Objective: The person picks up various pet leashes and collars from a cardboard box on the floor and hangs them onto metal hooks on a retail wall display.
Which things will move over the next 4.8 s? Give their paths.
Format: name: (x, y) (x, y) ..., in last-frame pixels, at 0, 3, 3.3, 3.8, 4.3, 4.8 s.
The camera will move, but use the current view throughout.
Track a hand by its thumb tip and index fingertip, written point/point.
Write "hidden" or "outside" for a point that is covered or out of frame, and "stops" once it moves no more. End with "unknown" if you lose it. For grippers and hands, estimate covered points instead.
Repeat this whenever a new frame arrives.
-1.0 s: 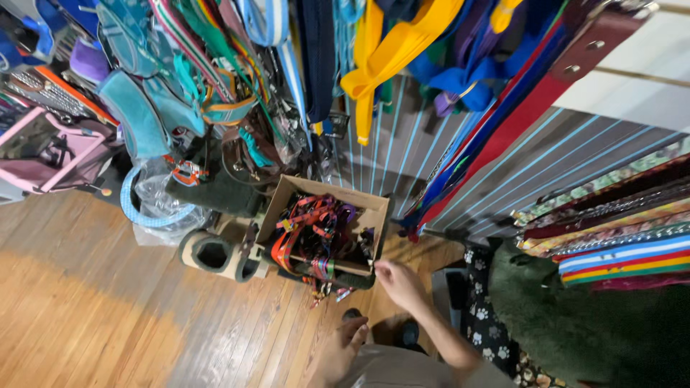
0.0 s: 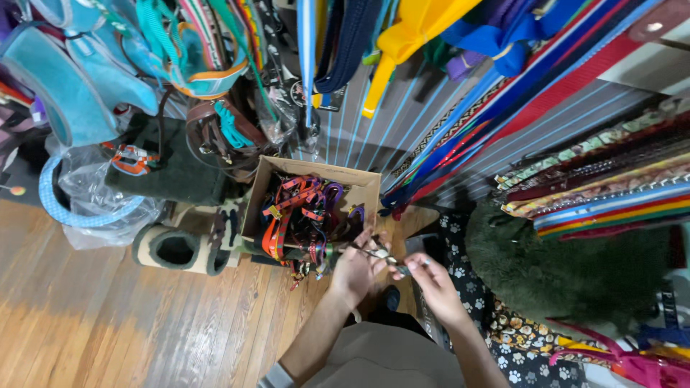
dark patterned leash: (383, 255) outside outside outside (507, 51) hidden
left hand: (362, 243)/(372, 226) outside outside outside (437, 231)/(438, 224) (349, 285)/(359, 278)

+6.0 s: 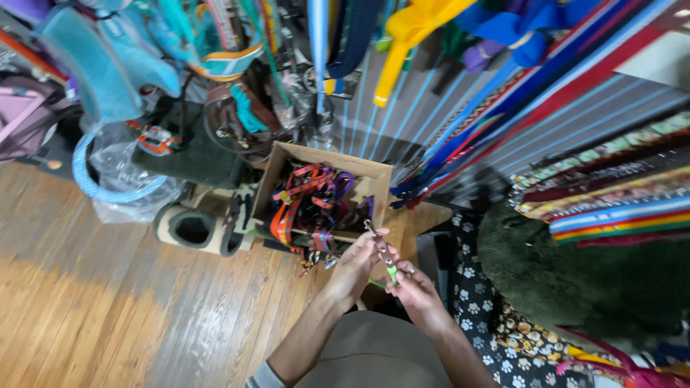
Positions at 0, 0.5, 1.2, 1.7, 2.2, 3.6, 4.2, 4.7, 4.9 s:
lime green patterned leash: (391, 271) (453, 248) outside outside outside (579, 96) stops
left hand: (371, 241)/(388, 233) (463, 220)/(466, 225) outside outside outside (420, 269)/(406, 264) (312, 289)/(317, 281) (281, 324)/(286, 317) (286, 320)/(291, 318)
right hand: (398, 274)/(394, 273) (433, 278)/(424, 266) (455, 279)/(444, 274) (464, 275)/(453, 269) (450, 275)/(443, 269) (430, 279)/(418, 278) (344, 221)/(341, 215) (332, 208)/(333, 208) (337, 221)/(343, 211)

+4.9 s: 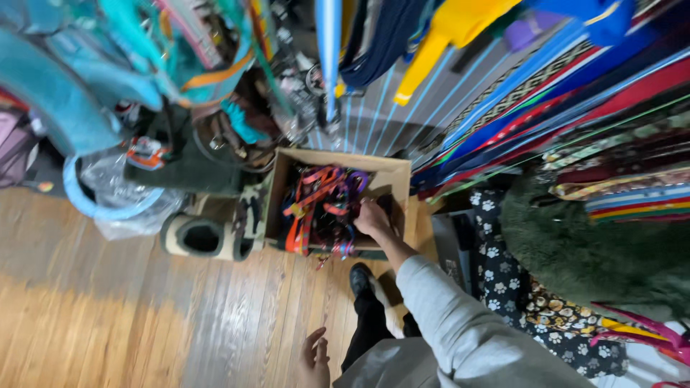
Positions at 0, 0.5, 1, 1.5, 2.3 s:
hot pink leash: hidden (352, 204) (417, 212) (522, 270) (552, 298)
left hand: (321, 333)/(325, 328) (333, 307)/(337, 302) (385, 261)/(395, 243) (493, 272)/(511, 259) outside/(679, 251)
right hand: (357, 218)/(362, 206) (347, 216)/(351, 204) (420, 218)/(411, 196) (518, 264)/(512, 236) (510, 277)/(496, 254)

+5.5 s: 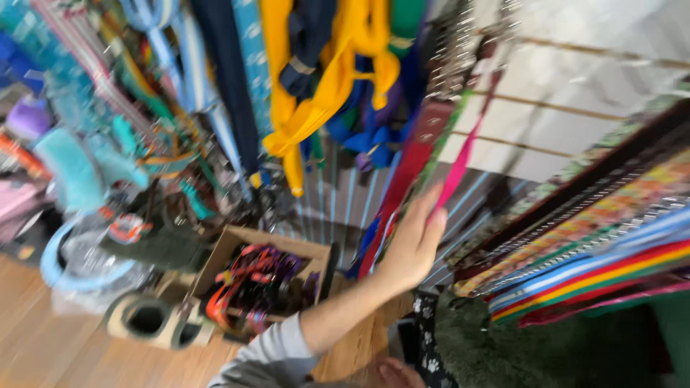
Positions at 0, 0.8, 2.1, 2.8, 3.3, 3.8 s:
hot pink leash: (453, 178) hidden hidden (416, 209) stops
mint floral leash: hidden hidden (339, 321) (394, 363) (408, 384) (417, 331)
left hand: (439, 213)/(443, 187) (268, 383)/(280, 375) (291, 348)/(290, 315) (371, 366)/(371, 354) (408, 322)/(421, 322) (456, 274)/(460, 266)

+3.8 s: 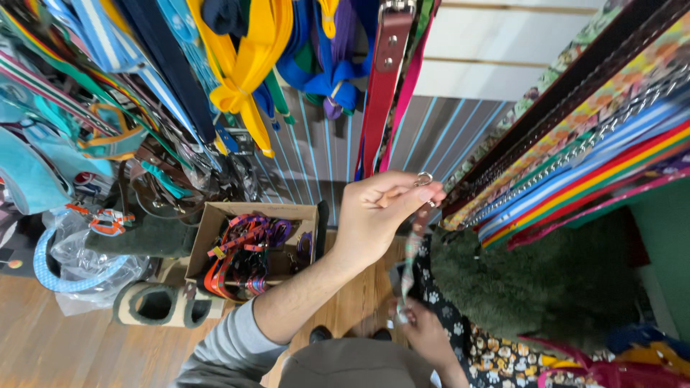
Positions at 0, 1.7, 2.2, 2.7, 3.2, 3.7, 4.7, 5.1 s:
mint floral leash: (410, 264) (451, 37) (441, 36) (401, 129) (386, 147) stops
purple and orange paw-print leash: hidden hidden hidden hidden hidden hidden (275, 249) (294, 248)
left hand: (431, 195)/(435, 187) outside/(491, 3) (437, 13)/(452, 57) (387, 154)/(403, 164) (324, 286)/(335, 289) (265, 305)/(283, 304) (242, 321)/(258, 321) (254, 290)/(269, 290)

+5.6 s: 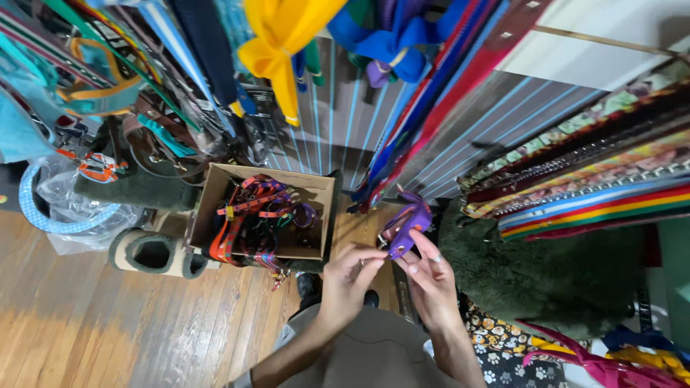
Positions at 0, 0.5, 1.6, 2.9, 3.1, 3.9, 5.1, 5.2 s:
purple and orange paw-print leash: (408, 227) (450, 273) (487, 269) (480, 107) (453, 130) (437, 153) (375, 180) (396, 189)
left hand: (382, 262)/(385, 254) (446, 265)/(452, 260) (573, 138)/(564, 166) (475, 130)/(485, 149) (443, 170)/(457, 178) (407, 219)/(410, 205) (345, 229)/(358, 265) (362, 245)/(348, 272)
right hand: (410, 268)/(410, 232) (465, 301)/(457, 265) (421, 293)/(411, 281) (423, 277)/(412, 272) (420, 281)/(409, 276) (412, 315)/(402, 311) (371, 293)/(364, 282) (375, 278)/(376, 260)

